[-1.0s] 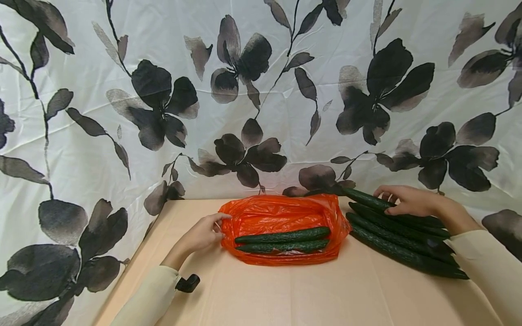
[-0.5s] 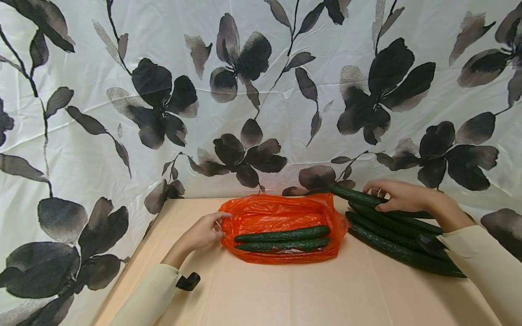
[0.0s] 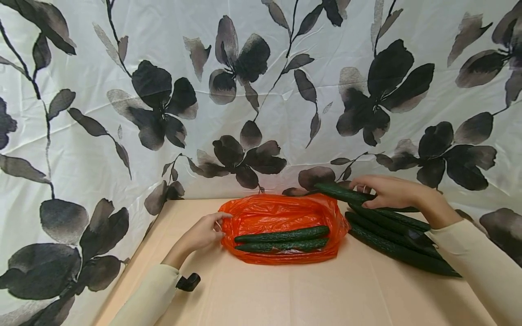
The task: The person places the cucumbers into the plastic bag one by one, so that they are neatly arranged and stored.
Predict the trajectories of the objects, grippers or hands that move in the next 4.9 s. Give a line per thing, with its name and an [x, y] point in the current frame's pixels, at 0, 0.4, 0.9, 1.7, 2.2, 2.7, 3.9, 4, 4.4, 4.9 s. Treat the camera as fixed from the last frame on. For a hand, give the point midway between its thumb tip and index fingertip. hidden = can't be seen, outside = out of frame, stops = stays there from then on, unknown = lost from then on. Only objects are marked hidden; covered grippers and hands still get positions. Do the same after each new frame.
short dark green cucumber: [365, 200] [347, 199] [321, 202] [288, 205] [280, 212] [274, 222] [276, 231] stops
right hand: [355, 198] [339, 199] [314, 203] [283, 206] [272, 212] [268, 223] [266, 232] [266, 232] [269, 229] [282, 222]

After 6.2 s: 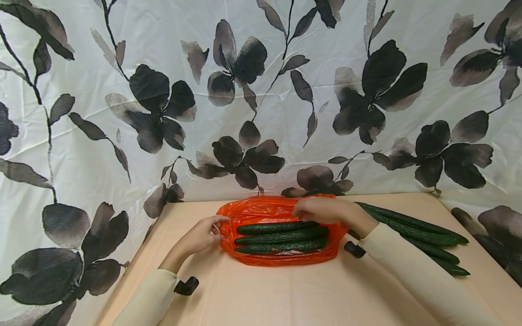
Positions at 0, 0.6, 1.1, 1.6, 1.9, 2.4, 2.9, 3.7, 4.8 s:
long slender dark green cucumber: [411, 220] [411, 220] [411, 220] [411, 220] [411, 220] [411, 220] [410, 221] [408, 220] [396, 210]
right hand: [298, 221] [340, 208] [373, 207] [387, 210] [390, 213] [391, 217] [391, 218] [391, 216] [381, 207]

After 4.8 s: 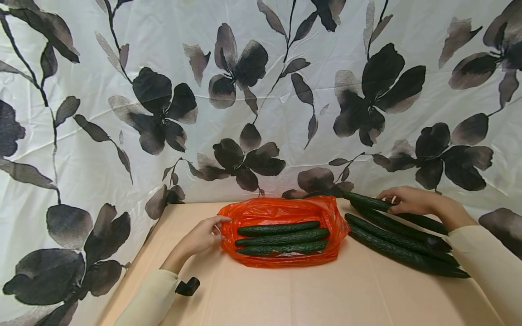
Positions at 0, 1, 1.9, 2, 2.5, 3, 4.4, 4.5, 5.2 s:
long slender dark green cucumber: [396, 209] [375, 192] [343, 192] [340, 192] [323, 194] [304, 194] [274, 200] [275, 204] [279, 214]
right hand: [381, 207] [357, 189] [329, 193] [326, 194] [311, 197] [294, 196] [263, 203] [263, 205] [268, 216]

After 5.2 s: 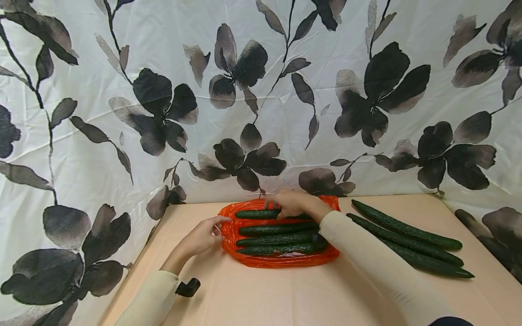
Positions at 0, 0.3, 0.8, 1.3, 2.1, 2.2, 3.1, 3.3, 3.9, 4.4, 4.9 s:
right hand: [269, 216] [270, 220] [273, 217] [287, 212] [324, 208] [330, 208] [377, 213] [383, 214] [389, 224] stops

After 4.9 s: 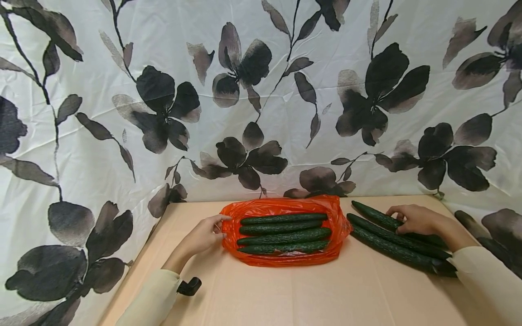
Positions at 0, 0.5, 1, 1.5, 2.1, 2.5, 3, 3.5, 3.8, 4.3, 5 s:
curved dark green cucumber: [404, 228] [402, 226] [398, 221] [389, 213] [379, 203] [363, 201] [345, 200] [329, 201] [317, 202] [301, 205] [280, 206]
right hand: [391, 226] [390, 224] [388, 219] [379, 212] [368, 203] [357, 201] [343, 202] [327, 203] [317, 205] [300, 205] [278, 207]

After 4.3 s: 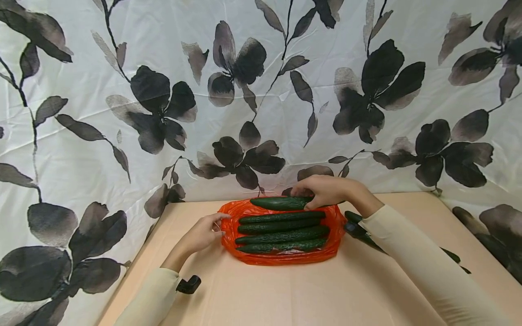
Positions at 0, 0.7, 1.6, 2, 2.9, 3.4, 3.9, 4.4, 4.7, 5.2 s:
curved dark green cucumber: [298, 204] [277, 205] [277, 217] stops
right hand: [297, 204] [275, 206] [272, 218] [272, 219] [276, 217] [290, 206] [318, 204] [345, 210] [357, 217] [372, 225]

